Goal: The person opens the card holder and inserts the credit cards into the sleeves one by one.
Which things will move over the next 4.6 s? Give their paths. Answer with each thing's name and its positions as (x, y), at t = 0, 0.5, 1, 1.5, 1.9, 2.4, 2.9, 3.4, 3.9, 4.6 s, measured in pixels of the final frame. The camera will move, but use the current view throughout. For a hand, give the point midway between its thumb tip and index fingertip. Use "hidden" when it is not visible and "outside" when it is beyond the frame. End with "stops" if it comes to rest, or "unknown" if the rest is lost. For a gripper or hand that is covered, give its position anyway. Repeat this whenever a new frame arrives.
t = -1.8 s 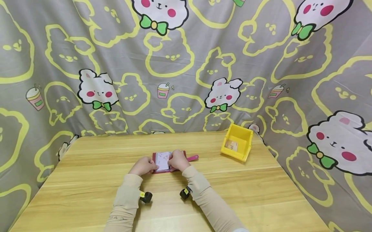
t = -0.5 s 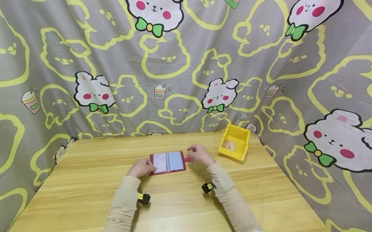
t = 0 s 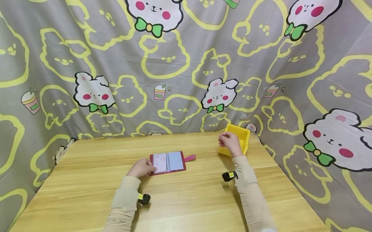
right hand: (220, 137) (229, 136) (231, 139) (229, 142) (230, 140) (230, 139) (231, 139) (231, 139) (231, 139) (232, 142)

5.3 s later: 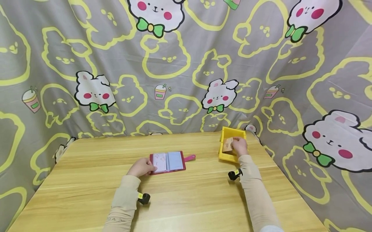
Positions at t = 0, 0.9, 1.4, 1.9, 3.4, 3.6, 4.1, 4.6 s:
orange credit card: (228, 144) (219, 135) (192, 141) (176, 151) (161, 161) stops
left hand: (153, 170) (152, 165) (164, 152) (167, 153) (156, 161) stops
right hand: (234, 142) (226, 132) (197, 137) (181, 148) (187, 153) (190, 156) (193, 158) (194, 158)

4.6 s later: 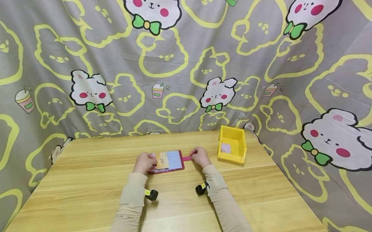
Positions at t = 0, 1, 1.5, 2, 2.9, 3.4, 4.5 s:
orange credit card: (162, 160) (160, 158) (162, 159) (164, 161) (167, 160) (171, 159) (173, 158)
left hand: (155, 162) (153, 160) (155, 160) (157, 162) (160, 162) (166, 162) (173, 166)

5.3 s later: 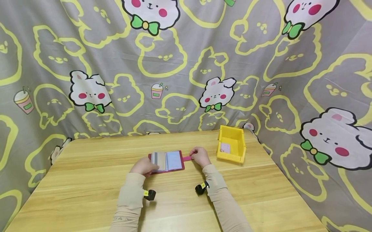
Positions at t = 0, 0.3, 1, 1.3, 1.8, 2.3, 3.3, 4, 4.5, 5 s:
pink credit card: (225, 148) (225, 148) (225, 148) (225, 148) (225, 148) (225, 147) (224, 145) (226, 145) (228, 142) (226, 132)
right hand: (192, 157) (191, 157) (203, 136) (222, 128) (227, 142) (226, 145) (229, 139) (231, 144) (234, 140) (233, 131)

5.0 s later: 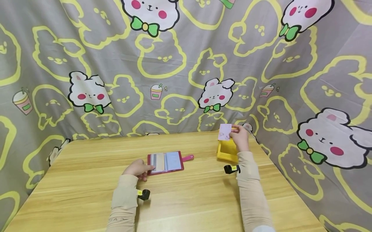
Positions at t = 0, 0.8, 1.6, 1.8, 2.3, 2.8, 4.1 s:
pink credit card: (225, 132) (186, 144) (170, 159) (169, 160) (168, 160) (169, 161) (164, 161)
right hand: (232, 131) (192, 142) (174, 156) (173, 157) (172, 158) (174, 158) (170, 158)

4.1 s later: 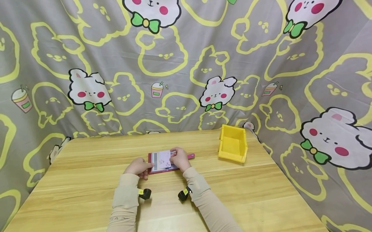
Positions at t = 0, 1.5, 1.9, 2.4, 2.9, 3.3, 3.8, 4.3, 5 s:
red card holder: (166, 162) (166, 162) (166, 162) (166, 162) (166, 162) (166, 162) (168, 161) (173, 160) (175, 159)
left hand: (150, 169) (149, 169) (150, 169) (151, 170) (150, 169) (150, 168) (152, 164) (165, 158) (176, 163)
right hand: (170, 157) (163, 158) (163, 159) (175, 151) (192, 154) (191, 158) stops

